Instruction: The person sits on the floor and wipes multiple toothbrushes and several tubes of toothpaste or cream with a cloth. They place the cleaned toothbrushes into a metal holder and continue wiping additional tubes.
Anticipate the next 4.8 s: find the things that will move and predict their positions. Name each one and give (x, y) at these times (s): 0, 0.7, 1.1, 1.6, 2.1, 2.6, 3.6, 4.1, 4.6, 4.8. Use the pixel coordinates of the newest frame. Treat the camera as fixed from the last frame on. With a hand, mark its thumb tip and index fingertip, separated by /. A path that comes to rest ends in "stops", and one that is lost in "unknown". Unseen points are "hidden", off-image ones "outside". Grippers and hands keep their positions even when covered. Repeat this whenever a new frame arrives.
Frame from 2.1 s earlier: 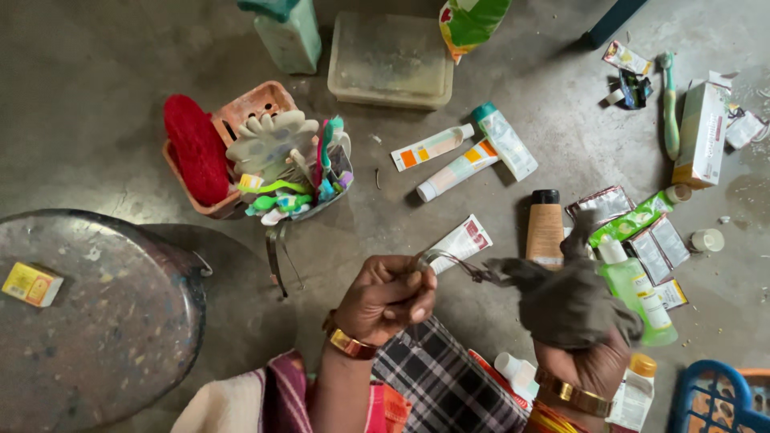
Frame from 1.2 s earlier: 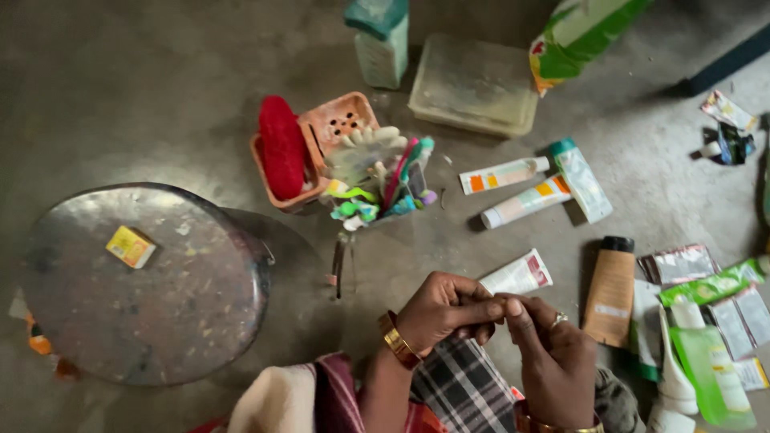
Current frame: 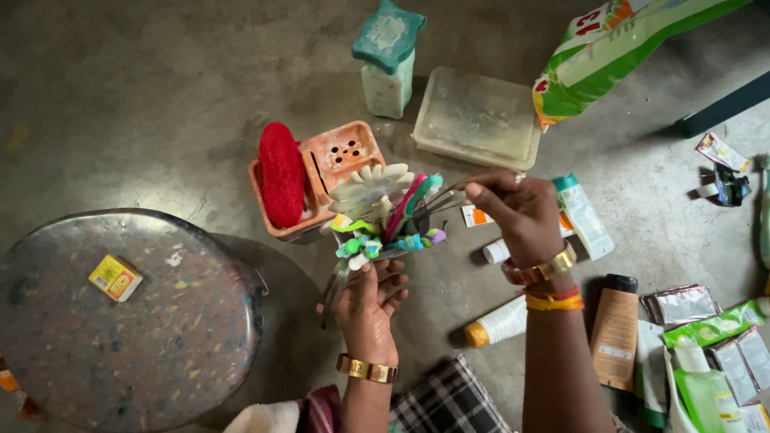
metal U-shaped tongue cleaner: (438, 198) (470, 222) stops
dark grey cloth: outside outside outside outside outside outside (552, 391) (528, 320) (592, 376) (561, 365)
white tube with orange and yellow squares: (503, 248) (503, 248) (503, 248) (559, 261) (569, 387) (557, 389) (516, 384) (491, 330) (527, 385) (514, 402)
left hand: (367, 264)/(384, 262) (371, 265)/(390, 267) (432, 282)/(436, 285) (475, 299)/(475, 299) (504, 364)/(500, 335) (487, 337)/(487, 328) (487, 330)/(526, 336) (474, 327)/(486, 310) (512, 343)/(516, 334) (519, 348)/(529, 349)
right hand: (471, 189)/(467, 185) (516, 203)/(493, 192) (504, 364)/(509, 358) (526, 264)/(519, 247) (586, 391)/(640, 381) (646, 404)/(612, 420) (566, 421)/(595, 378) (502, 371)/(517, 327) (580, 377)/(608, 345) (546, 368)/(565, 340)

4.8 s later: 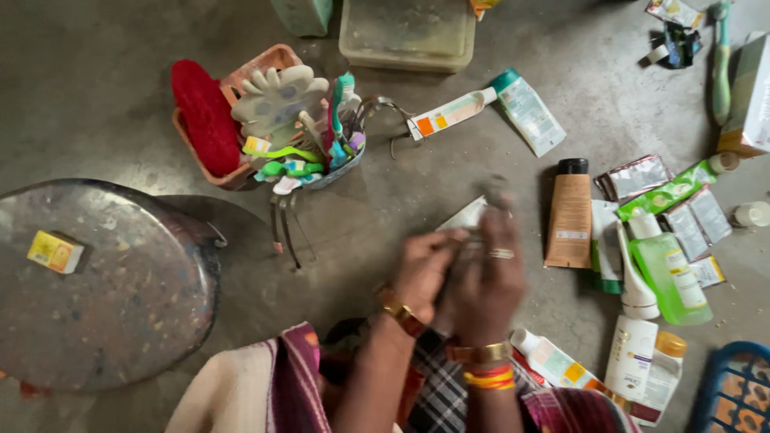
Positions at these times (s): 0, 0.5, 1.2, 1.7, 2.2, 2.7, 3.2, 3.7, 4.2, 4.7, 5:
dark grey cloth: (484, 235) (554, 276) (533, 271) (494, 245) (475, 305) (495, 336) (426, 375) (409, 350) (417, 340) (427, 310) (476, 327)
white tube with orange and yellow squares: (455, 283) (510, 272) (501, 263) (489, 213) (485, 217) (492, 268) (441, 289) (389, 267) (390, 260) (417, 247) (477, 302)
left hand: (460, 240)/(472, 239) (497, 275)/(492, 289) (489, 262)/(482, 289) (480, 234)/(478, 230) (455, 259)/(469, 240) (467, 296)/(483, 261) (421, 296)/(455, 284) (381, 254)/(414, 246) (390, 256)/(417, 245) (404, 260)/(421, 265) (460, 303)/(456, 305)
right hand: (474, 243)/(485, 212) (570, 253)/(565, 248) (555, 255)/(549, 242) (492, 245)/(499, 225) (477, 258)/(500, 227) (549, 289)/(532, 273) (435, 331)/(457, 309) (411, 320)/(424, 298) (427, 311)/(424, 297) (433, 302)/(433, 290) (491, 297)/(487, 289)

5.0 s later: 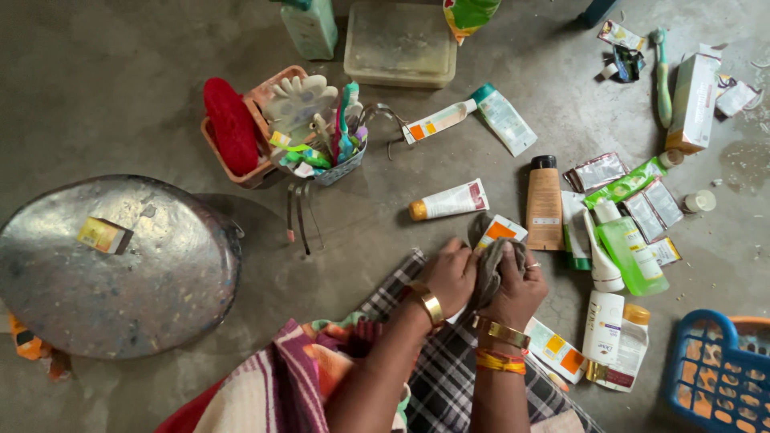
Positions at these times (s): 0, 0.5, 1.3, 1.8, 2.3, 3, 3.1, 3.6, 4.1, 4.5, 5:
dark grey cloth: (491, 267) (468, 267) (446, 295) (446, 302) (449, 307) (452, 295) (457, 289) (481, 249) (503, 278) (500, 291) (494, 289)
white tube with orange and yellow squares: (491, 247) (471, 231) (456, 255) (446, 260) (408, 224) (410, 218) (406, 219) (473, 233) (464, 284) (470, 268) (467, 243)
left hand: (475, 254)/(471, 260) (465, 230)/(473, 215) (463, 234)/(468, 236) (450, 227)/(462, 225) (394, 204)/(409, 199) (398, 208)/(413, 196) (391, 207)/(409, 196) (466, 239)/(478, 236) (476, 268)/(476, 276) (462, 258)/(462, 259) (432, 221)/(442, 217)
right hand: (503, 245)/(498, 240) (486, 239)/(477, 248) (443, 261)/(438, 265) (439, 274)/(433, 277) (446, 266)/(438, 273) (440, 278)/(439, 262) (476, 267)/(474, 252) (481, 250)/(498, 228) (524, 247)/(527, 244) (531, 256)/(530, 251) (522, 255)/(517, 271)

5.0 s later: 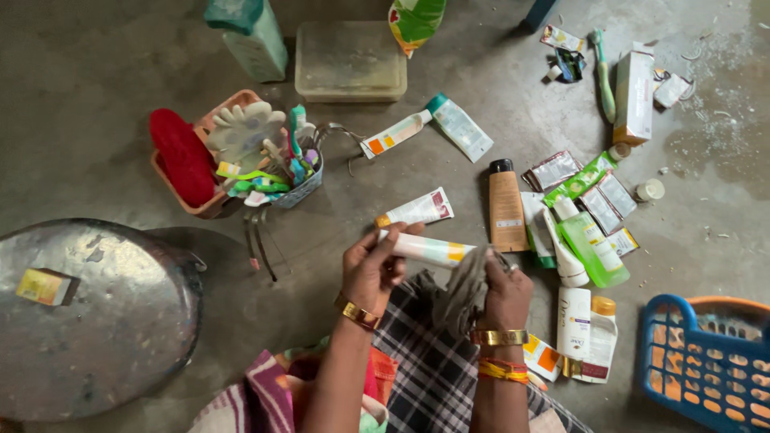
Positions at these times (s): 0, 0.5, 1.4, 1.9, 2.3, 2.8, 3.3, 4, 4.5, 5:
dark grey cloth: (464, 291) (458, 284) (503, 285) (498, 281) (505, 283) (504, 286) (527, 293) (501, 287) (511, 289) (508, 277)
white tube with orange and yellow squares: (428, 250) (435, 249) (470, 273) (471, 257) (487, 278) (491, 285) (504, 296) (499, 273) (483, 288) (483, 279)
left hand: (392, 232)/(402, 226) (401, 236)/(407, 236) (452, 277)/(462, 267) (444, 261)/(453, 258) (470, 278)/(468, 280) (475, 284)/(466, 292) (490, 297)/(479, 304) (475, 276)/(470, 287) (462, 277)/(459, 295) (465, 274)/(459, 289)
right hand: (487, 255)/(484, 271) (479, 252)/(478, 257) (534, 260)/(533, 254) (526, 261)/(515, 257) (527, 261)/(516, 261) (523, 264)/(509, 262) (543, 268)/(532, 266) (516, 263)/(494, 260) (537, 263)/(512, 252) (530, 250)/(506, 242)

